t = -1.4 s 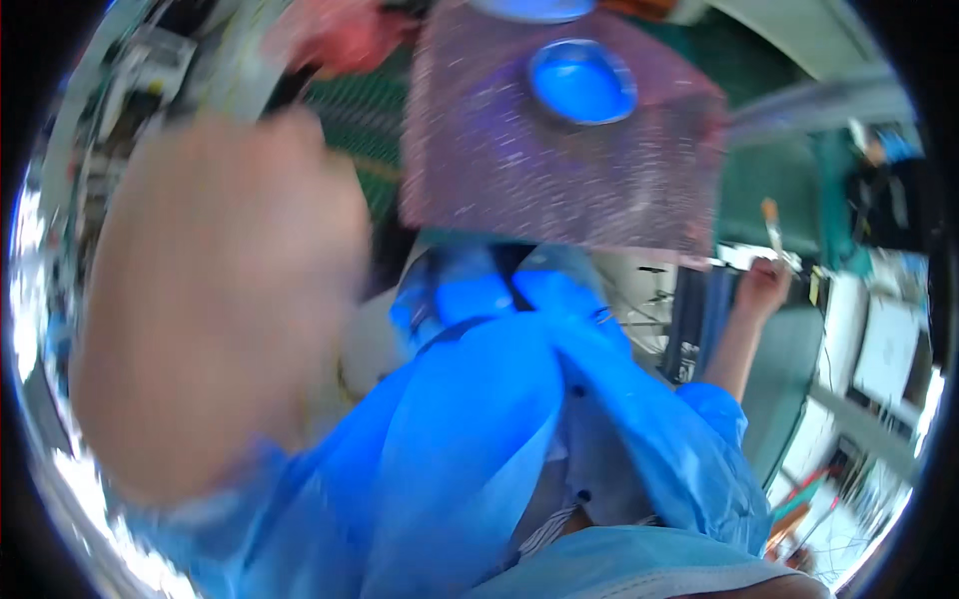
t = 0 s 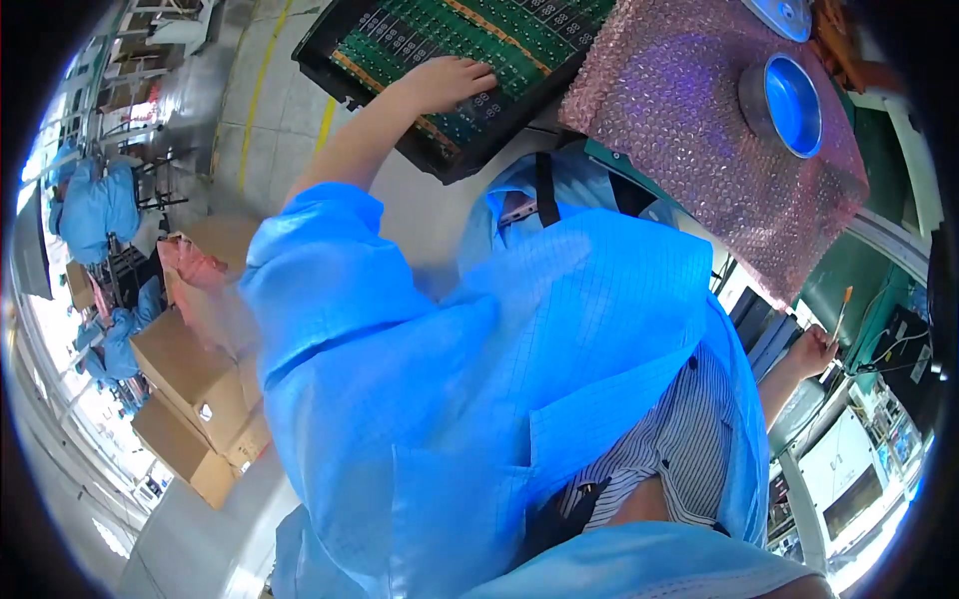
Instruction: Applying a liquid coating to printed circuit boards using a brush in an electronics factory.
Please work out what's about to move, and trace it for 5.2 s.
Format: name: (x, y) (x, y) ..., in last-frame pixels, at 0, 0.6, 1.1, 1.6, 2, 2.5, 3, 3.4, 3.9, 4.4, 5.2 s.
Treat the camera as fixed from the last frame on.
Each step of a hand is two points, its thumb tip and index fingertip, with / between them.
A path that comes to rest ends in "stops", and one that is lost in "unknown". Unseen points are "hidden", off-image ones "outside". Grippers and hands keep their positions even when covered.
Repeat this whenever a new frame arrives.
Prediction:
green circuit board panel with three digit displays: (477, 105) (488, 50) (643, 92) stops
left hand: (454, 98)/(489, 81) (458, 56)/(456, 14) (610, 91)/(627, 57) (653, 114)/(659, 104) (638, 74)/(638, 67) (291, 197)/(276, 187) (267, 146)/(276, 138) (264, 143)/(258, 142) (339, 140)/(321, 139) (397, 152)/(391, 152) (318, 139)/(362, 97)

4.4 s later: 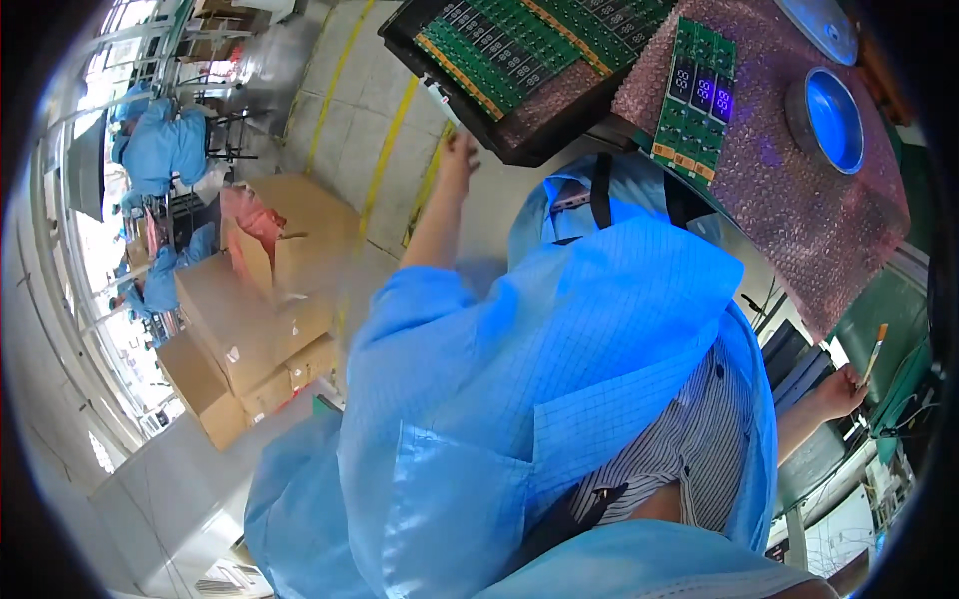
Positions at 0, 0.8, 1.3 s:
small wooden-handled brush: (874, 355) (872, 352) (860, 334)
left hand: (466, 134)/(461, 135) (395, 96)/(439, 70) outside
right hand: (863, 388)/(862, 383) (860, 385)/(860, 379) (847, 365)/(855, 353)

